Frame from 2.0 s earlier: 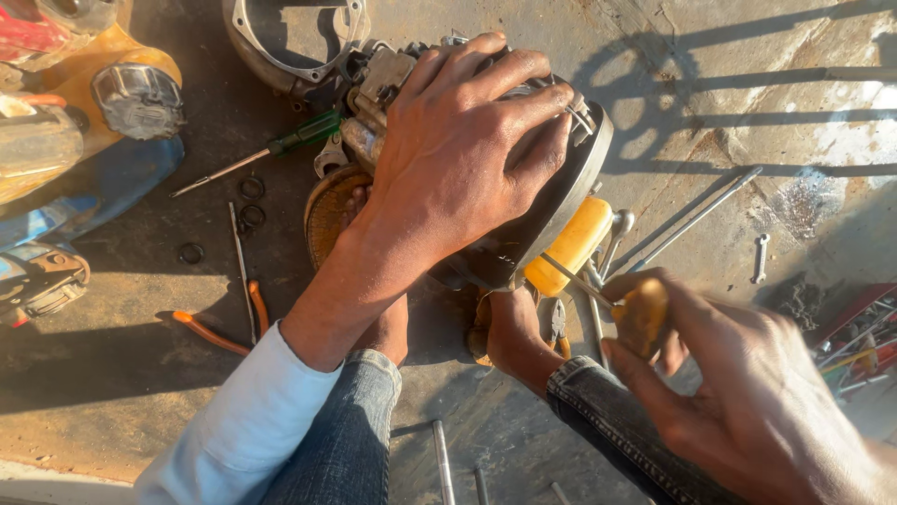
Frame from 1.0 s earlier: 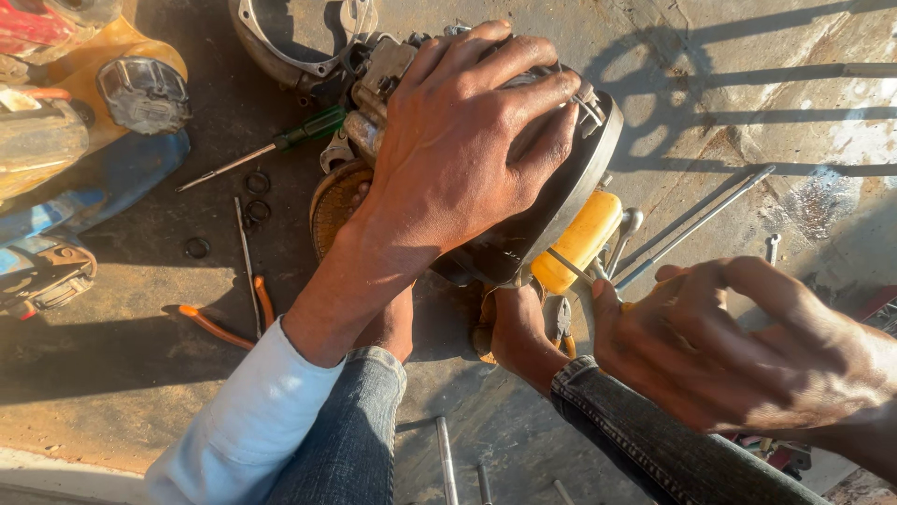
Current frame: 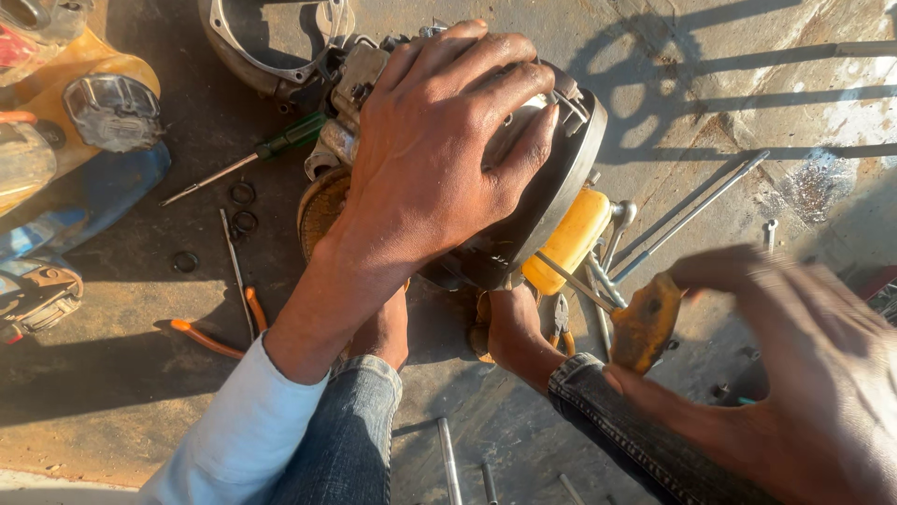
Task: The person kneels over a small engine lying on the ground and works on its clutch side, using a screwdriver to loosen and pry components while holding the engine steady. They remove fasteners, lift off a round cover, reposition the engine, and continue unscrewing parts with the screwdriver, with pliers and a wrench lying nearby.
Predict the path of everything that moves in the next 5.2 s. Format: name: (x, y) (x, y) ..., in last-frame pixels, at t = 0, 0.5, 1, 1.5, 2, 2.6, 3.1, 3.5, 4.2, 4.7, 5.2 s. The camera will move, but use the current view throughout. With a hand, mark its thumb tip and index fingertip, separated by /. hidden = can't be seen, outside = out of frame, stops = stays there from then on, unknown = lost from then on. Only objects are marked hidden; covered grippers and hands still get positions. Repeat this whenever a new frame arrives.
orange T-handle screwdriver: (642, 323) (639, 325) (629, 332) (648, 324) (645, 332) (655, 334) (649, 336) (636, 328) (637, 343) (633, 326) (626, 329)
black vented plastic cover: (554, 185) (554, 185) (554, 185) (554, 185) (554, 185) (554, 185) (554, 185) (554, 185) (554, 185) (571, 185) (572, 186)
left hand: (535, 125)/(540, 82) (583, 317)/(641, 268) (574, 343)/(587, 303) (568, 287)/(588, 283) (590, 339)/(595, 288) (585, 300)/(620, 261) (567, 336)/(600, 284) (559, 350)/(605, 287) (520, 260)/(554, 211) (539, 279)/(555, 231) (538, 285)/(556, 236)
right hand: (644, 385)/(682, 302) (661, 383)/(665, 314) (653, 406)/(663, 320) (654, 371)/(626, 319) (662, 403)/(648, 363) (647, 401)/(627, 368) (664, 402)/(639, 379) (672, 414)/(646, 401) (654, 436)/(614, 352) (646, 372)/(651, 308) (644, 343)/(648, 312)

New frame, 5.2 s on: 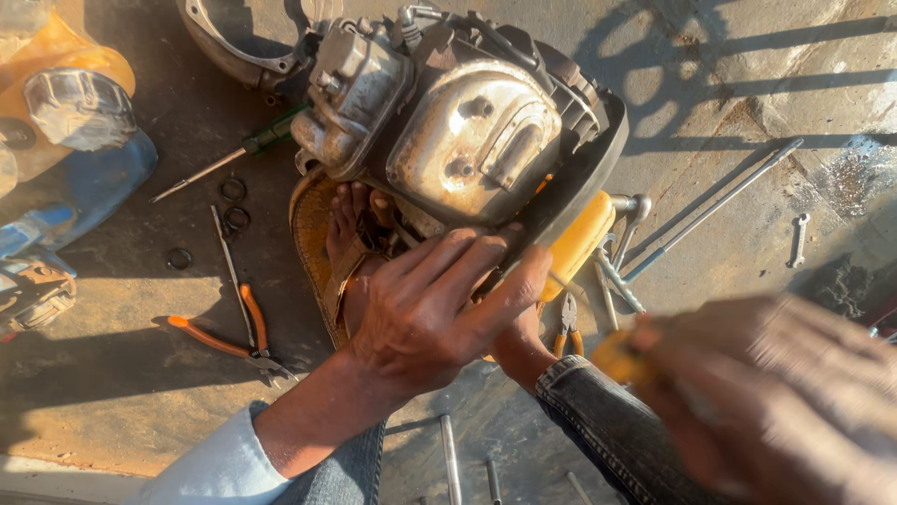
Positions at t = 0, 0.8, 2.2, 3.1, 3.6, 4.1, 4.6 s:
orange T-handle screwdriver: (619, 353) (810, 342) (755, 149) (798, 161) (852, 199) (712, 274) (713, 276)
small engine with yellow fuel tank: (448, 143) (448, 143) (460, 152) (460, 156) (463, 155) (457, 159) (451, 156)
black vented plastic cover: (566, 189) (566, 188) (715, 72) (676, 72) stops
left hand: (528, 297)/(547, 246) (520, 296)/(540, 249) (535, 219)/(492, 54) (522, 229)/(512, 70) (534, 250)/(533, 75) (534, 245)/(532, 68) (537, 229)/(526, 66)
right hand: (641, 368)/(644, 339) (778, 368)/(817, 313) (737, 107)/(732, 101) (757, 159)/(771, 120) (797, 215)/(868, 185) (644, 245)/(636, 200) (626, 218)/(618, 150)

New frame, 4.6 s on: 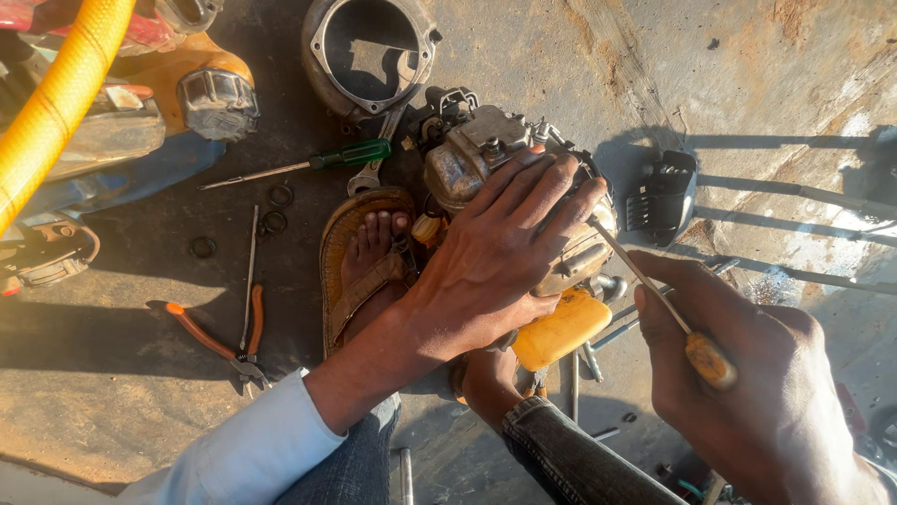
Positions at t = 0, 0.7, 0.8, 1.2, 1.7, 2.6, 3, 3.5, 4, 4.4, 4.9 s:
orange T-handle screwdriver: (704, 353) (709, 344) (707, 346) (698, 352) (736, 345) (740, 287) (745, 285) (677, 259) (699, 363) (739, 339) (731, 340)
left hand: (563, 294)/(596, 178) (559, 294)/(596, 184) (558, 293)/(598, 185) (557, 294)/(591, 181) (555, 294)/(595, 181) (559, 279)/(591, 174) (563, 283)/(594, 171) (557, 293)/(598, 177) (568, 238)/(619, 190) (592, 261)/(609, 211) (590, 293)/(594, 176)
right hand: (646, 300)/(644, 250) (699, 336)/(640, 258) (714, 358)/(656, 266) (653, 328)/(602, 250) (701, 294)/(744, 213) (678, 274)/(651, 288) (660, 277)/(653, 292) (757, 302)/(707, 243) (643, 313)/(639, 255) (674, 316)/(732, 215) (666, 290)/(637, 263)

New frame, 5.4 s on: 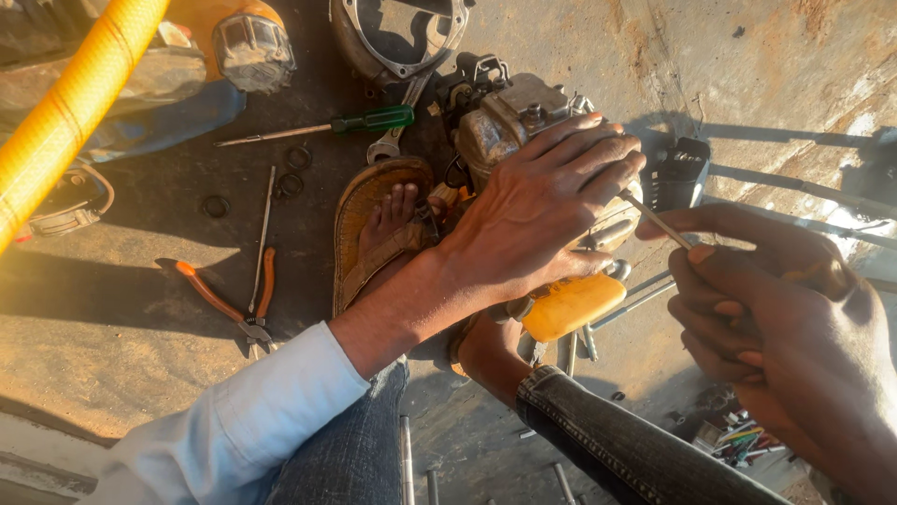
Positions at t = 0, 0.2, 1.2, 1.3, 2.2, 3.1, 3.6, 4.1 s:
orange T-handle screwdriver: (750, 274) (768, 286) (751, 361) (737, 383) (701, 349) (738, 320) (717, 324) (705, 325)
right hand: (693, 256)/(652, 233) (684, 264)/(656, 235) (714, 393)/(703, 257) (707, 397)/(691, 287) (646, 300)/(647, 253) (639, 280)/(606, 250) (641, 289)/(620, 260) (632, 287)/(618, 268)

